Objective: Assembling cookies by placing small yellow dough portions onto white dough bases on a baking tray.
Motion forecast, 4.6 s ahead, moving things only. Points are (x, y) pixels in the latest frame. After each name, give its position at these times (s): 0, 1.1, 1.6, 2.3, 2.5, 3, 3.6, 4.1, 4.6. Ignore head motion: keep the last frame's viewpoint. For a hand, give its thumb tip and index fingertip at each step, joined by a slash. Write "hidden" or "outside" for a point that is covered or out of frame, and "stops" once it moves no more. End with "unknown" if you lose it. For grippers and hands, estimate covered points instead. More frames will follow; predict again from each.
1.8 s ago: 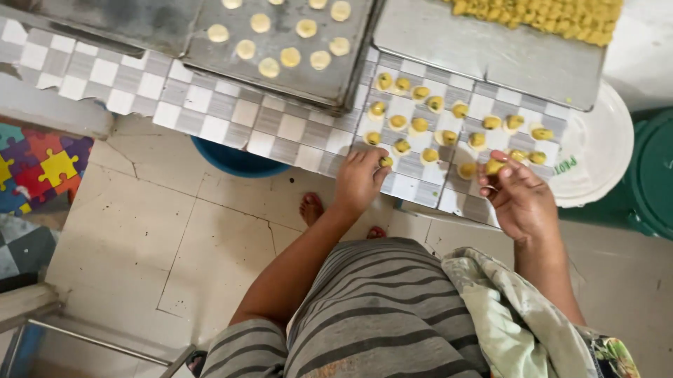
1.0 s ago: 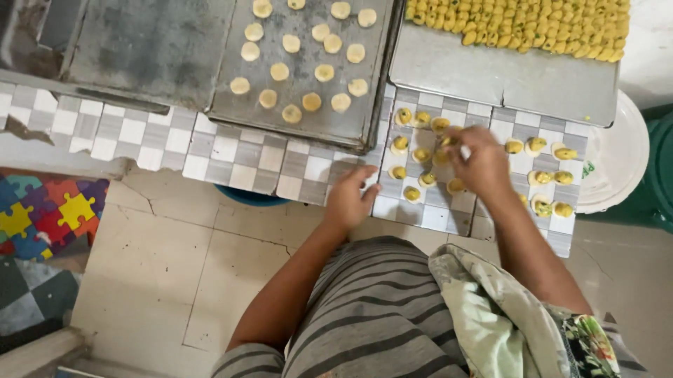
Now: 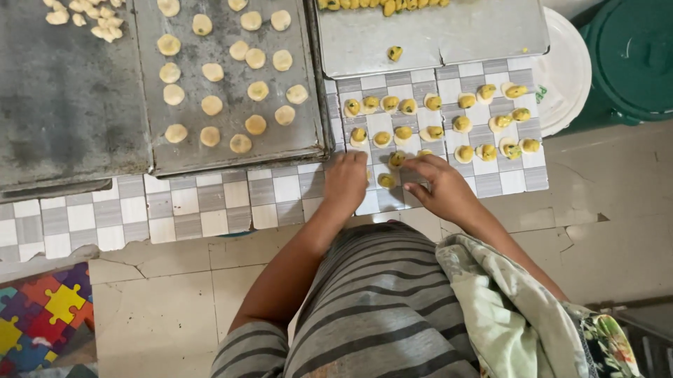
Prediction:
white dough round with yellow filling: hidden (396, 182) (391, 178) (374, 173) (369, 172) (362, 183) (354, 178) (354, 171) (331, 187)
left hand: (364, 183)/(364, 164) (405, 188)/(394, 169) (395, 187)/(386, 164) (380, 213)/(359, 172) (351, 199)/(339, 175) (350, 177)/(355, 167) (338, 173)/(355, 183) (341, 172)/(356, 180) (314, 178)/(329, 183)
right hand: (407, 185)/(401, 164) (414, 186)/(402, 178) (399, 176)/(393, 172) (386, 175)/(368, 164) (372, 182)/(364, 171) (358, 203)/(350, 184) (358, 187)/(355, 180) (350, 187)/(346, 168) (324, 206)/(316, 173)

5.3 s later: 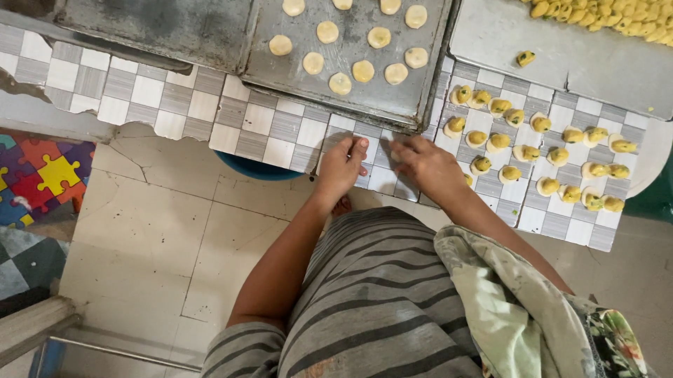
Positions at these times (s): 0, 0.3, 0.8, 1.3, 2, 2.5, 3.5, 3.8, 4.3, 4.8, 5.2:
white dough round with yellow filling: hidden hidden hidden hidden (404, 163) (401, 162) (403, 163) (401, 162) (401, 163) (396, 168) (409, 81)
left hand: (363, 140)/(366, 147) (360, 138)/(363, 147) (361, 140)/(362, 143) (362, 140)/(363, 142) (360, 142)/(362, 142) (361, 143)/(362, 142) (363, 144)/(363, 141) (363, 144)/(362, 141) (363, 144)/(363, 141) (396, 183)/(397, 150) (411, 107)/(412, 78)
right hand: (396, 171)/(392, 148) (399, 164)/(403, 145) (398, 171)/(400, 156) (396, 163)/(403, 129) (405, 141)/(418, 109) (401, 168)/(405, 161) (410, 165)/(413, 161) (408, 164)/(416, 158) (404, 168)/(406, 155) (400, 178)/(398, 165) (469, 165)/(471, 141)

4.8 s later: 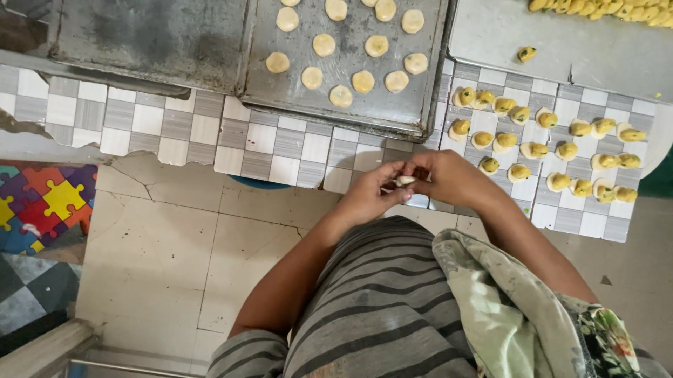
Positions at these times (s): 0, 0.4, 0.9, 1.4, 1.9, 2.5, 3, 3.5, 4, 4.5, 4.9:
white dough round with yellow filling: (405, 181) (412, 95) (401, 105) stops
white dough round with yellow filling: (465, 97) (465, 97) (465, 97) (456, 100) (527, 128) (550, 131) (515, 140) (470, 150) (461, 150) (445, 152) (429, 154)
left hand: (406, 196)/(404, 162) (416, 121)/(415, 92) (419, 139)/(404, 98) (434, 151)/(419, 117) (526, 135)/(522, 113) (533, 144)/(525, 117) (513, 150)/(506, 124) (460, 159)/(475, 137) (451, 156)/(458, 139) (427, 151)/(419, 123) (425, 156)/(421, 143)
right hand: (409, 191)/(406, 177) (479, 174)/(479, 150) (499, 172)/(498, 155) (456, 107)/(454, 98) (516, 143)/(524, 104) (552, 138)/(551, 120) (524, 145)/(518, 135) (470, 140)/(481, 129) (460, 154)/(463, 142) (451, 152)/(442, 147) (433, 162)/(435, 150)

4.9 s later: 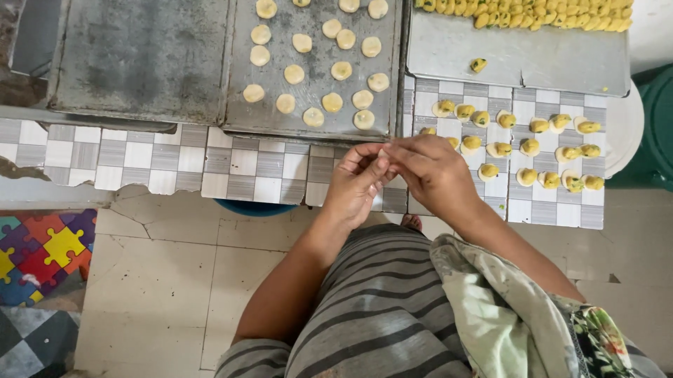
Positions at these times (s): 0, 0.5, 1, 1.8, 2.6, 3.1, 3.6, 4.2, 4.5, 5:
white dough round with yellow filling: (384, 153) hidden hidden hidden (384, 178) (383, 179) (391, 164) (323, 54) stops
left hand: (385, 158)/(382, 147) (381, 156)/(385, 160) (350, 158)/(358, 168) (338, 161)/(344, 167) (340, 162)/(344, 163) (346, 166)/(347, 162) (388, 167)/(394, 153) (345, 66)/(333, 49) (362, 94)/(352, 72) (430, 135)/(427, 92)
right hand: (386, 159)/(386, 148) (388, 165)/(391, 160) (380, 181)/(390, 173) (351, 156)/(363, 114) (387, 181)/(387, 168) (385, 183)/(390, 172) (408, 172)/(398, 148) (477, 121)/(473, 110) (450, 115)/(452, 111) (441, 128)/(445, 114)

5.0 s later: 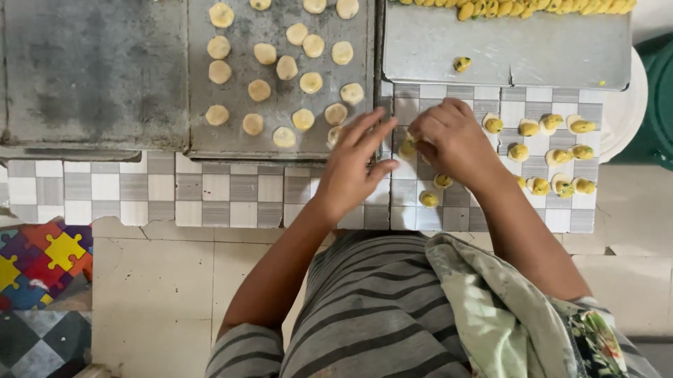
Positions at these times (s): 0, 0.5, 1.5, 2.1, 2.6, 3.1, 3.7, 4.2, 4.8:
white dough round with yellow filling: (412, 138) (404, 173) (420, 240) (430, 269) (415, 264) (337, 239) (350, 211) (357, 196) hidden
left hand: (399, 165)/(394, 119) (388, 187)/(395, 170) (421, 251)/(413, 237) (426, 279)/(421, 265) (401, 278)/(387, 252) (329, 229)/(344, 229) (292, 197)/(297, 196) (286, 198)/(291, 194) (284, 200)/(289, 194)
right hand: (416, 147)/(418, 134) (403, 177)/(415, 151) (428, 246)/(434, 219) (436, 288)/(439, 259) (418, 271)/(415, 269) (333, 261)/(330, 255) (344, 204)/(359, 207) (360, 208)/(362, 196) (346, 208)/(340, 192)

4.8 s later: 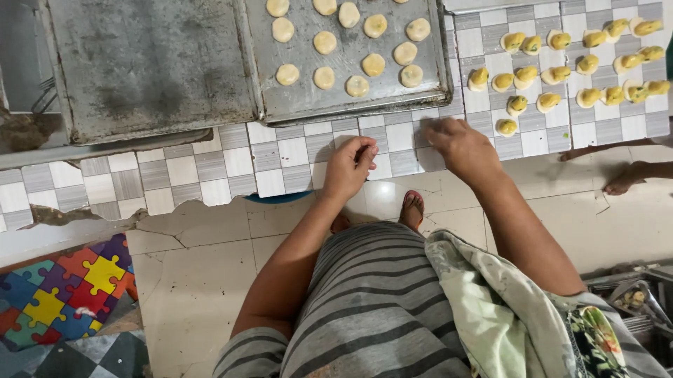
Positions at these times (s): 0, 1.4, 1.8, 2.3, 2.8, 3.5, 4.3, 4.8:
white dough round with yellow filling: hidden (435, 137) (432, 138) (430, 148) (308, 93) stops
white dough round with yellow filling: (478, 79) (478, 79) (478, 79) (478, 79) (478, 79) (478, 79) (474, 93) (572, 50)
left hand: (373, 148)/(374, 143) (373, 148)/(375, 142) (372, 147)/(373, 141) (434, 166)/(422, 129) (318, 116)/(300, 88) (340, 121)/(310, 94) (454, 123)/(446, 86) (561, 61)/(556, 38)
right hand: (433, 148)/(424, 133) (444, 139)/(451, 118) (434, 142)/(441, 130) (441, 156)/(435, 143) (460, 135)/(445, 107) (487, 115)/(484, 99) (478, 106)/(477, 89) (572, 69)/(570, 29)

